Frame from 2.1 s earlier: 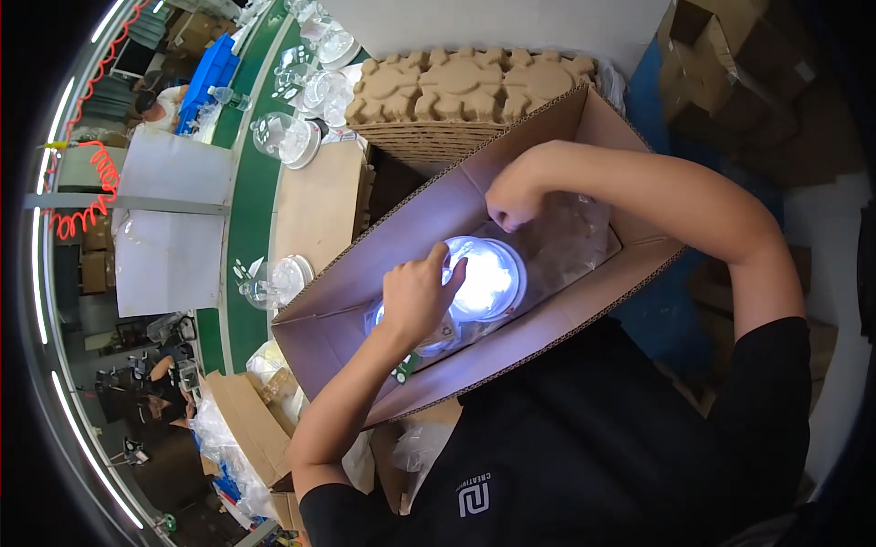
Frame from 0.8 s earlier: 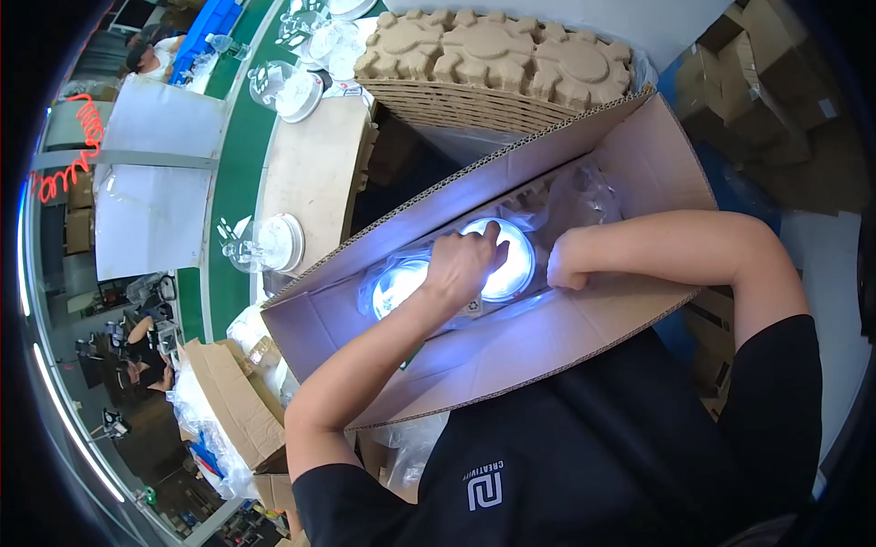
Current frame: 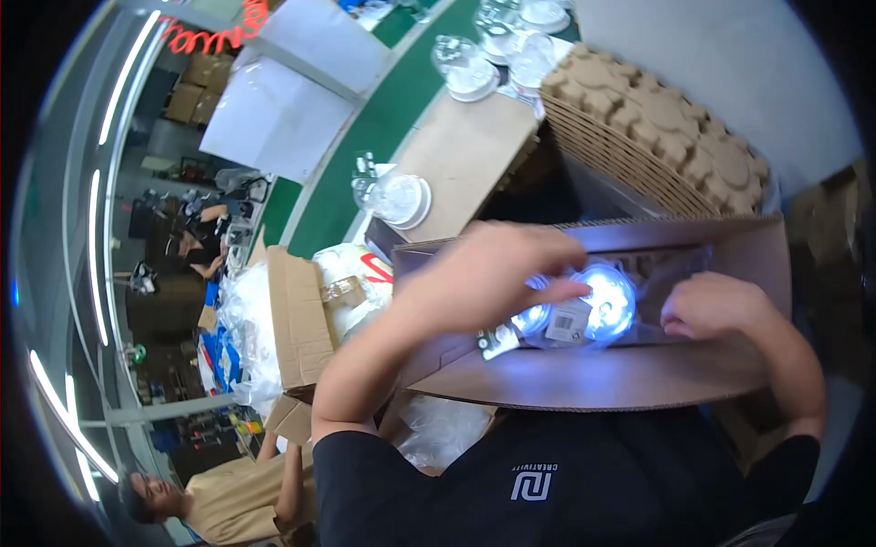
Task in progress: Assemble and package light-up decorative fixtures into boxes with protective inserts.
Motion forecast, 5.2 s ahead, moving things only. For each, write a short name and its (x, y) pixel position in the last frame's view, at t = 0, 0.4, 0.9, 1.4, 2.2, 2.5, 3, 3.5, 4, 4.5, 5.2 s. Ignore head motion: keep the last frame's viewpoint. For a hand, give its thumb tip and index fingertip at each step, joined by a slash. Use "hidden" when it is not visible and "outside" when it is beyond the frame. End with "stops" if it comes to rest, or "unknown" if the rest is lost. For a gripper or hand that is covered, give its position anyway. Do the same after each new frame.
clear light-up dome: (396, 198) (389, 206) (388, 199) (403, 125) (662, 252) (679, 259) (726, 311) (696, 277) (673, 277) (662, 286) (662, 281)
left hand: (561, 277)/(550, 253) (355, 191)/(343, 186) (354, 177)/(347, 176) (224, 118)/(206, 92) (685, 196)/(681, 107) (741, 244)/(764, 170) (767, 308)/(796, 279) (734, 264)/(751, 246) (682, 275)/(707, 267) (669, 276)/(688, 267) (671, 269)/(684, 256)
right hand: (673, 330)/(674, 325) (716, 320)/(709, 299) (701, 328)/(697, 301) (685, 295)/(701, 204) (725, 355)/(759, 261) (749, 349)/(795, 246) (839, 351)/(849, 165) (732, 364)/(740, 353) (750, 323)/(765, 292) (741, 287)/(748, 275) (705, 347)/(698, 341)

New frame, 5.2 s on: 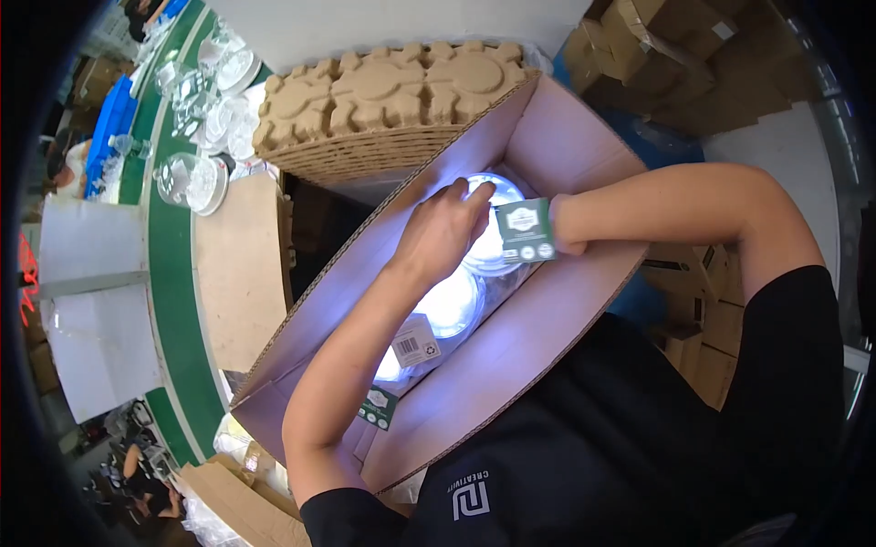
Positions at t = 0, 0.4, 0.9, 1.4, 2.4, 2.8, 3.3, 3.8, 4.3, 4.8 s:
clear light-up dome: (387, 361) (387, 361) (387, 361) (387, 361) (387, 361) (387, 361) (387, 361) (367, 346) (356, 356) (367, 358)
clear light-up dome: (490, 224) (493, 229) (516, 226) (505, 222) (514, 228) (515, 233) (494, 231) (500, 229) (496, 237) (508, 239)
left hand: (485, 217)/(488, 194) (492, 217)/(496, 192) (516, 203)/(509, 190) (525, 234)/(522, 217) (480, 262)/(468, 234) (472, 231)/(460, 212) (462, 288)/(460, 287) (409, 360)/(404, 316) (413, 350)/(391, 303) (419, 336)/(402, 319)
right hand: (580, 240)/(570, 239) (582, 246)/(571, 242) (588, 244)/(571, 240) (585, 249)/(580, 250) (544, 240)/(529, 232) (542, 235)/(531, 226) (521, 234)/(513, 226) (517, 237)/(506, 228) (480, 269)/(463, 243) (483, 256)/(472, 221)

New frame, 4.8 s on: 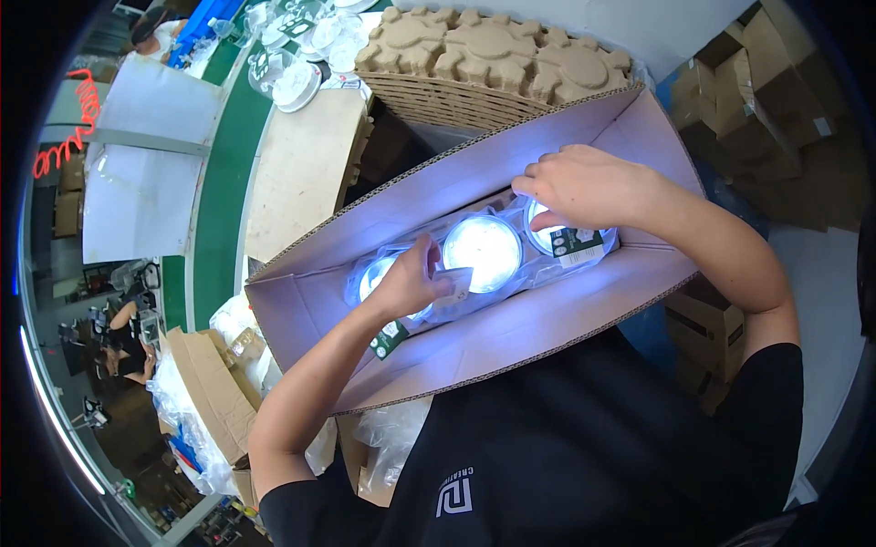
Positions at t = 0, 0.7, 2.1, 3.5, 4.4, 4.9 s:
long open cardboard box: (479, 257) (479, 257) (518, 248) (472, 243) (473, 261) (476, 261)
clear light-up dome: (387, 283) (387, 283) (399, 293) stops
left hand: (448, 283)/(438, 262) (489, 289)/(498, 282) (388, 330)/(370, 271) (273, 336)/(251, 297) (285, 336)/(279, 305) (287, 335)/(282, 307)
right hand: (536, 227)/(537, 192) (568, 247)/(566, 241) (672, 199)/(686, 160) (673, 160)/(672, 148) (516, 210)/(513, 214) (506, 206)/(501, 193)

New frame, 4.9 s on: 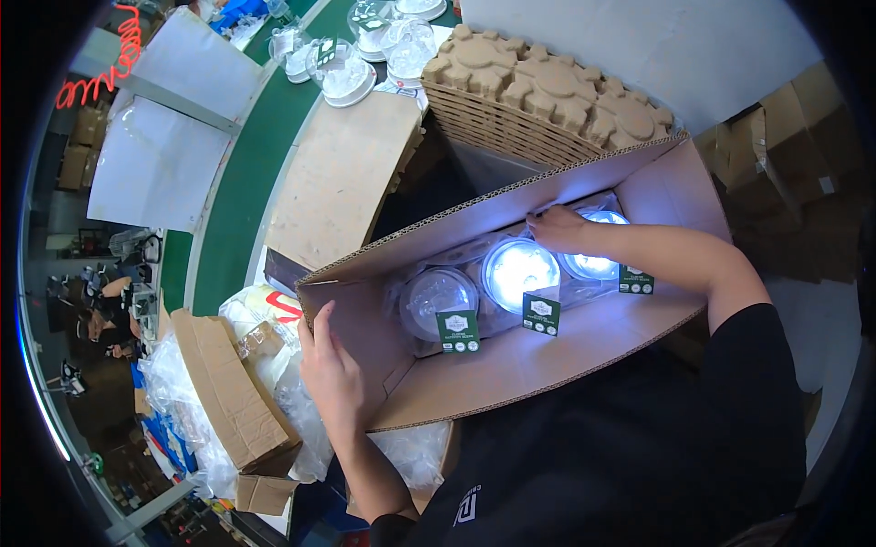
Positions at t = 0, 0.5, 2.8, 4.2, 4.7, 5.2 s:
clear plastic bag: hidden hidden hidden (182, 384) (181, 390) (147, 467)
left hand: (332, 334)/(331, 304) (332, 332)/(331, 303) (448, 475)/(442, 473) (179, 406)/(160, 396) (178, 415)/(175, 417) (56, 401)/(58, 407)
right hand: (547, 236)/(542, 223) (551, 237)/(543, 228) (675, 339)/(672, 343) (658, 332)/(655, 314) (653, 379)/(644, 358) (594, 403)/(547, 402)

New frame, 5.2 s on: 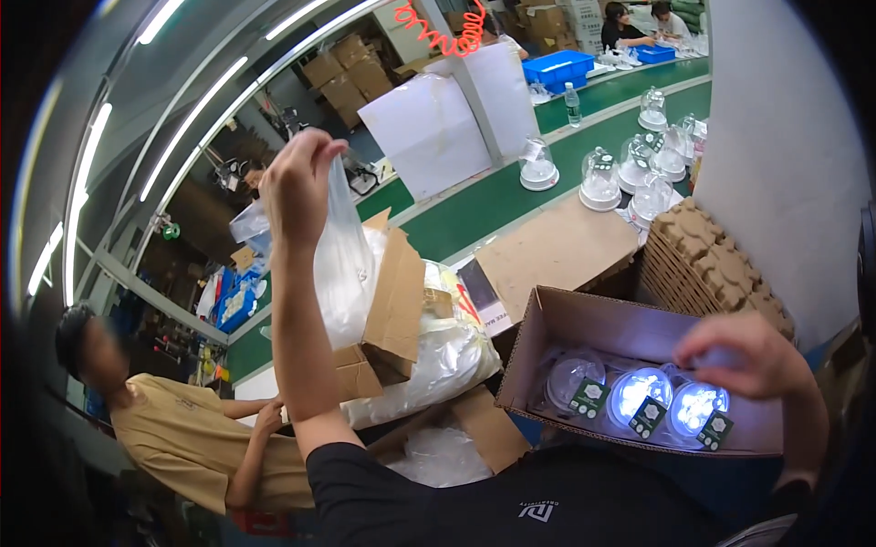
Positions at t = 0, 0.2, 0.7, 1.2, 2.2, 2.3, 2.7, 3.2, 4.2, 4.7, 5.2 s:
long open cardboard box: (641, 375) (641, 375) (641, 375) (641, 375) (641, 375) (641, 375) (641, 375) (641, 375) (639, 392) (642, 385) (639, 370)
clear light-up dome: (538, 165) (538, 165) (538, 165) (538, 165) (538, 165) (538, 165) (538, 165) (538, 165) (497, 177) (496, 187) (510, 198)
clear plastic bag: (339, 253) (352, 243) (547, 140) (665, 341) (658, 395) (659, 395) (651, 399) (654, 394) (642, 392) stops
left hand: (338, 143)/(328, 146) (433, 106)/(412, 103) (479, 177)/(429, 39) (551, 392)/(575, 382) (556, 412)/(582, 353) (555, 411)/(576, 349) (547, 408)/(545, 348) (562, 410)/(593, 346) (479, 176)/(481, 168) (488, 166)/(487, 160) (493, 174)/(495, 171)
right hand: (697, 381)/(683, 355) (527, 280)/(513, 187) (625, 157)/(617, 145) (773, 371)/(781, 329) (736, 376)/(737, 369) (740, 374)/(741, 361) (726, 452)/(730, 385) (714, 447)/(705, 384) (780, 403)/(804, 370) (779, 425)/(804, 395) (773, 417)/(804, 391)

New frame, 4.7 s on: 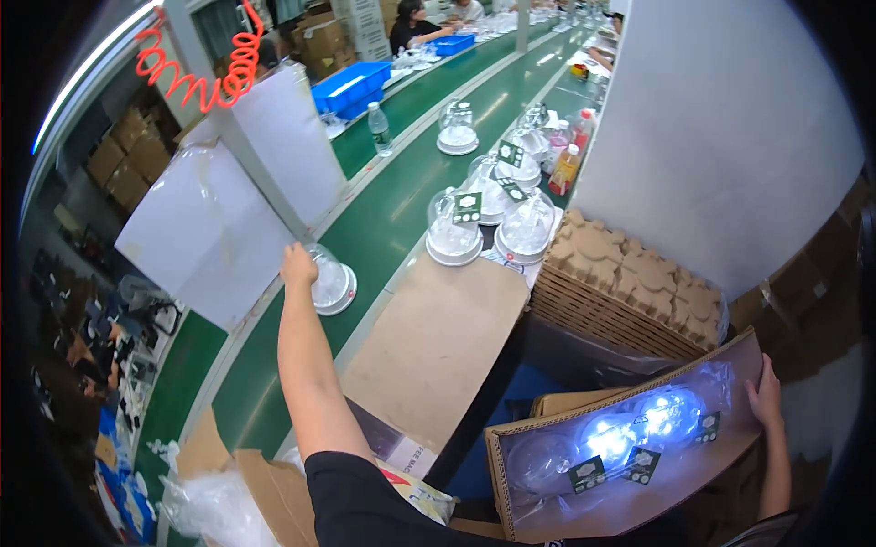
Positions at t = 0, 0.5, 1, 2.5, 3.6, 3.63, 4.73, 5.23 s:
long open cardboard box: (627, 444) (624, 443) (650, 442) (691, 419) hidden hidden hidden (749, 452)
clear light-up dome: (326, 282) (348, 294) (371, 357) (684, 447) hidden hidden hidden hidden
clear plastic bag: (620, 438) (620, 438) (620, 438) (630, 417) hidden hidden hidden hidden
left hand: (305, 255)/(301, 245) (317, 269)/(318, 262) (335, 335)/(332, 331) (660, 443)/(677, 435) (808, 399)/(815, 390) (807, 412)/(813, 409) (794, 451)/(803, 436) (767, 438)/(764, 423)
right hand: (753, 384)/(766, 352) (749, 386)/(767, 352) (760, 409)/(777, 382) (727, 449)/(763, 409) unknown

